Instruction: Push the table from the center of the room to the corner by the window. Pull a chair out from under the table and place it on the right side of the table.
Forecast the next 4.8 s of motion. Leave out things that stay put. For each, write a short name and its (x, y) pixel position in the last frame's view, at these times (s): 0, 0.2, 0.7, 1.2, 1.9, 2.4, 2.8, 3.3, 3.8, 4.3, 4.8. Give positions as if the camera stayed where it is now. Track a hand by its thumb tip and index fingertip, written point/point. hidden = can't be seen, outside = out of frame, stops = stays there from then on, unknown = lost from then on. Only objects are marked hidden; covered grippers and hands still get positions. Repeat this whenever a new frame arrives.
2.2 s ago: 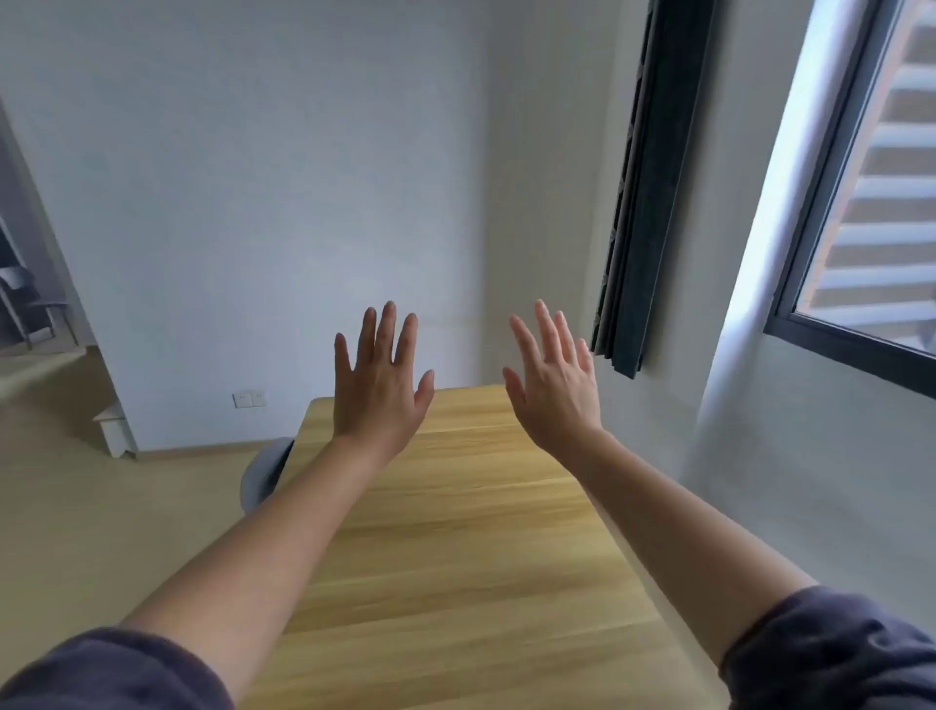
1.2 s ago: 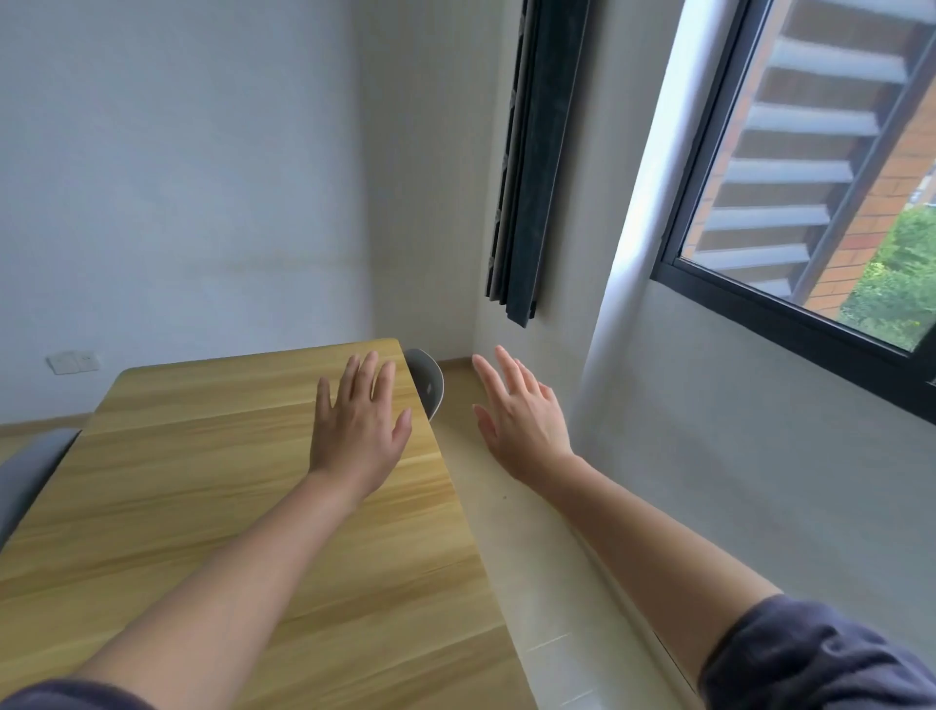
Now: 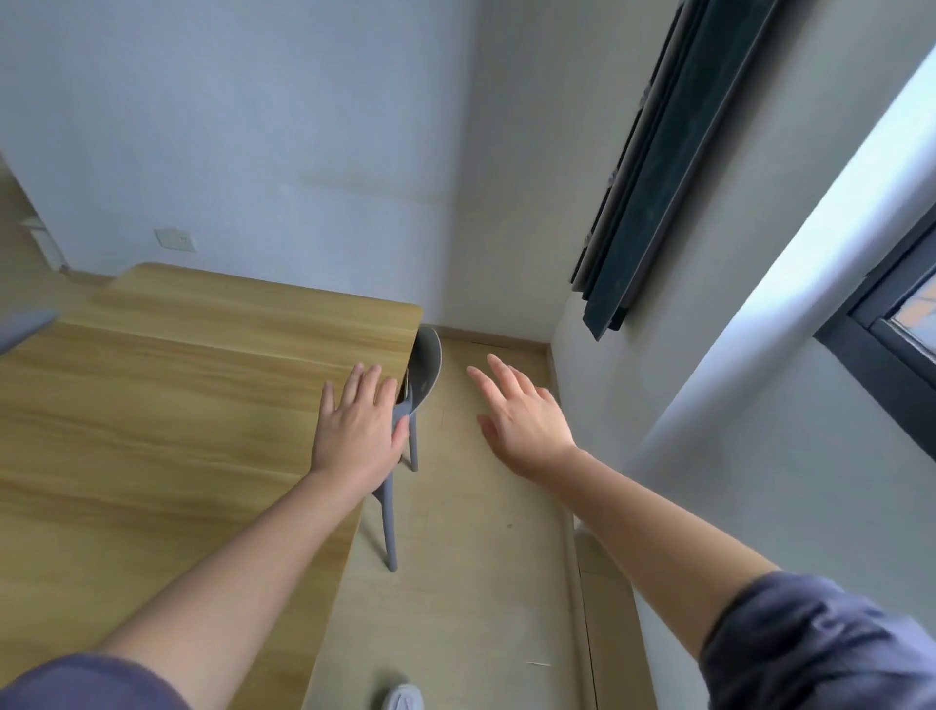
gray plastic chair: (420, 384) (420, 384) (420, 384) (420, 384) (418, 376) (433, 386) (430, 392) (448, 395) (455, 398) (455, 403) (471, 406)
left hand: (402, 413)/(390, 379) (406, 368)/(394, 344) (418, 365)/(405, 359) (435, 400)/(421, 401) (424, 420)/(420, 419) (455, 414)/(450, 414) (446, 430)/(442, 425) (470, 431)/(467, 429) (486, 435)/(481, 430) (486, 437)/(483, 431) (515, 441)/(511, 436)
right hand: (482, 412)/(474, 363) (472, 371)/(461, 334) (464, 361)/(441, 336) (453, 377)/(428, 375) (443, 369)/(436, 382) (468, 373)/(456, 386) (468, 374)/(456, 387) (491, 374)/(481, 389) (507, 380)/(492, 391) (511, 384)/(491, 395) (535, 388)/(515, 399)

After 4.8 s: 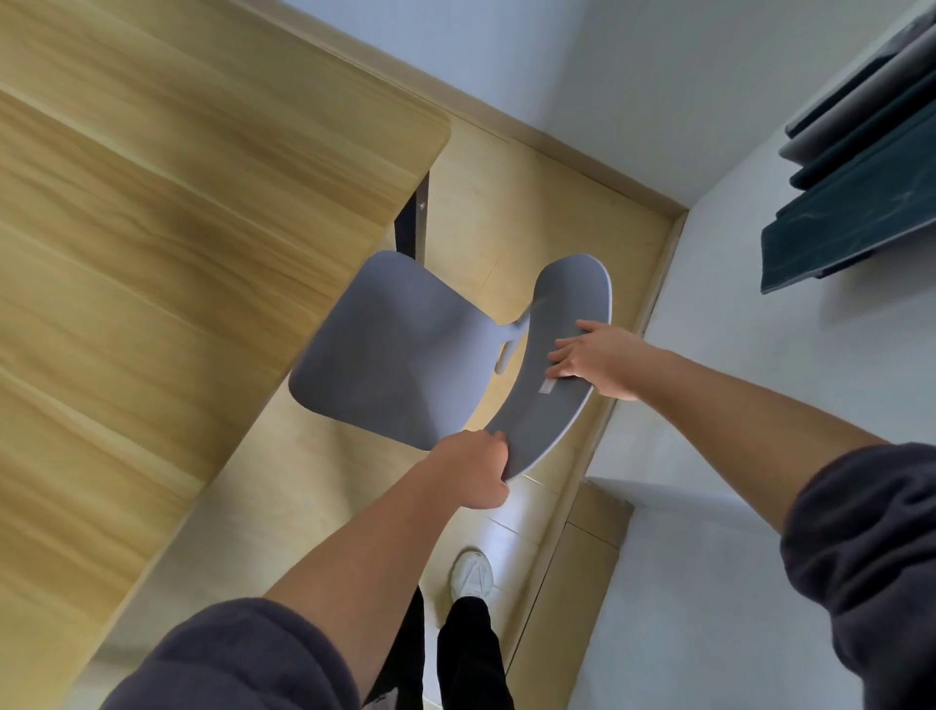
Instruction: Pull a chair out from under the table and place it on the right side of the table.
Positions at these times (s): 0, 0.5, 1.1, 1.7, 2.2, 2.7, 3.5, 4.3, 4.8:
gray plastic chair: (461, 359) (484, 373) (508, 386) (553, 407) (580, 422) (593, 430) (588, 436) stops
left hand: (492, 472)/(491, 459) (529, 492)/(524, 478) (570, 510)/(568, 498) (644, 545)/(640, 531) (692, 574)/(689, 558) (720, 588)/(706, 565) (705, 595)/(673, 555) (383, 251)/(384, 239) (308, 143)/(311, 143)
right hand: (585, 370)/(544, 368) (621, 391)/(575, 387) (661, 407)/(612, 403) (729, 438)/(676, 432) (778, 470)/(723, 456) (814, 489)/(753, 467) (755, 472)/(705, 455) (500, 283)/(465, 272) (417, 145)/(387, 150)

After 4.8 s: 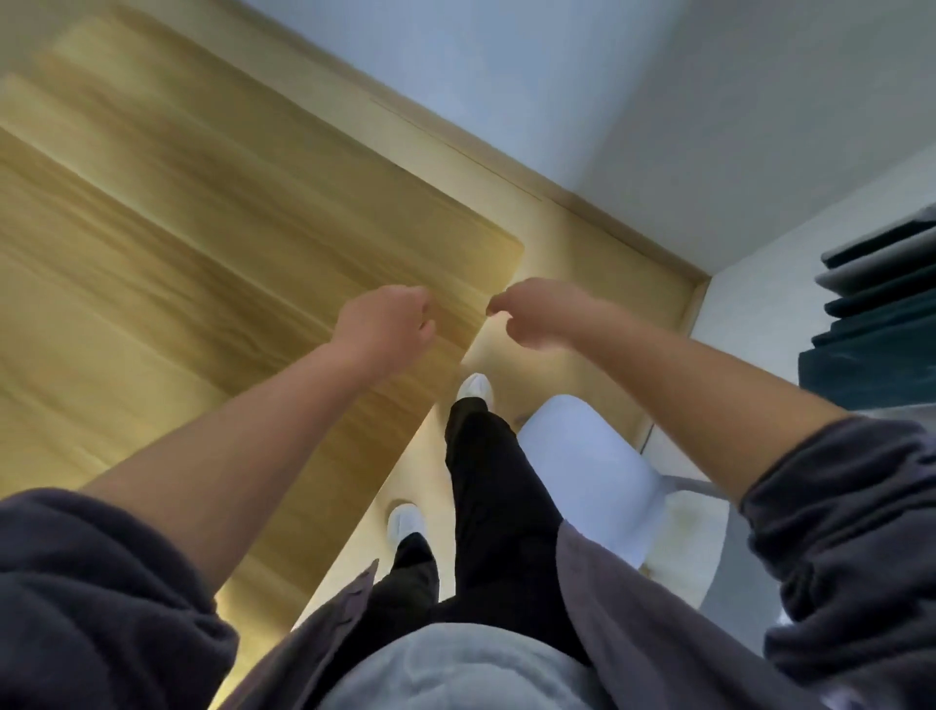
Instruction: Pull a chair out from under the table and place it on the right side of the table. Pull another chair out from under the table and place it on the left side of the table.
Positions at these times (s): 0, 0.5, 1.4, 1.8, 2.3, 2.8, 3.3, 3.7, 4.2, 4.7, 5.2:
left hand: (430, 311)/(426, 301) (409, 195)/(400, 199) (258, 89)/(243, 94) (151, 64)/(137, 77) (16, 42)/(17, 66) outside outside outside outside outside outside
right hand: (519, 310)/(485, 301) (452, 189)/(428, 201) (300, 56)/(288, 79) (164, 13)/(164, 42) outside outside outside outside outside outside outside

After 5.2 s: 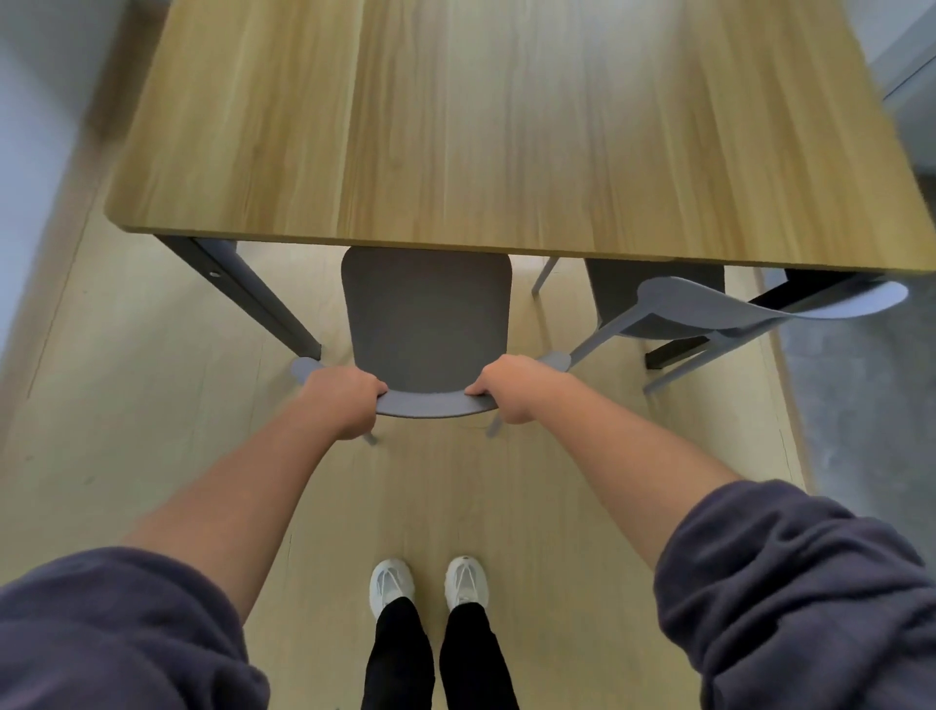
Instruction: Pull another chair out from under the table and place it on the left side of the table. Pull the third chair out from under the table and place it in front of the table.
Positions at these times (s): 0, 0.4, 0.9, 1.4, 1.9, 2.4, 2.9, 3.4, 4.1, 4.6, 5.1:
gray plastic chair: (429, 344) (426, 361) (412, 414) (399, 449) (394, 476) (395, 515) (389, 545) (383, 555) (318, 456) stops
left hand: (357, 406)/(376, 404) (345, 431)/(353, 436) (321, 519)/(326, 513) (288, 581)/(294, 575) (280, 656)/(279, 639) outside outside outside (547, 698)/(535, 640) (779, 484)/(772, 453) (748, 327)/(750, 294)
right hand: (505, 391)/(481, 402) (500, 426)/(478, 431) (492, 514)/(465, 509) (463, 587)/(426, 595) (454, 657)/(413, 641) outside outside outside (750, 675)/(692, 613) (931, 517)/(873, 460) (904, 335)/(854, 285)

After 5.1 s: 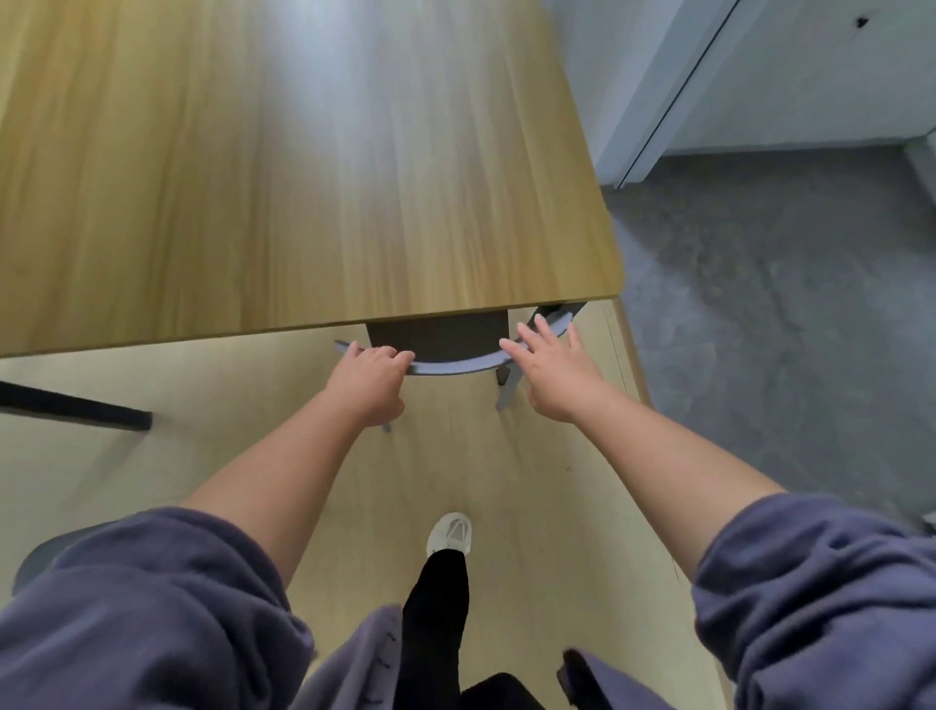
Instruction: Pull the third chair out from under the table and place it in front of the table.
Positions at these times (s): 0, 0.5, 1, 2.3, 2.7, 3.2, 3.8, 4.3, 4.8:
gray plastic chair: (446, 347) (449, 363) (448, 376) (454, 453) (448, 510) (445, 553) (458, 636) (451, 670) (448, 679)
left hand: (394, 392)/(411, 351) (401, 368)/(422, 362) (404, 392)/(417, 395) (404, 576)/(422, 563) (390, 663)/(407, 645) outside outside outside outside
right hand: (546, 378)/(504, 331) (527, 352)/(502, 352) (528, 376)/(510, 379) (545, 548)/(540, 538) (546, 638)/(538, 645) (551, 709)/(536, 706) outside outside outside

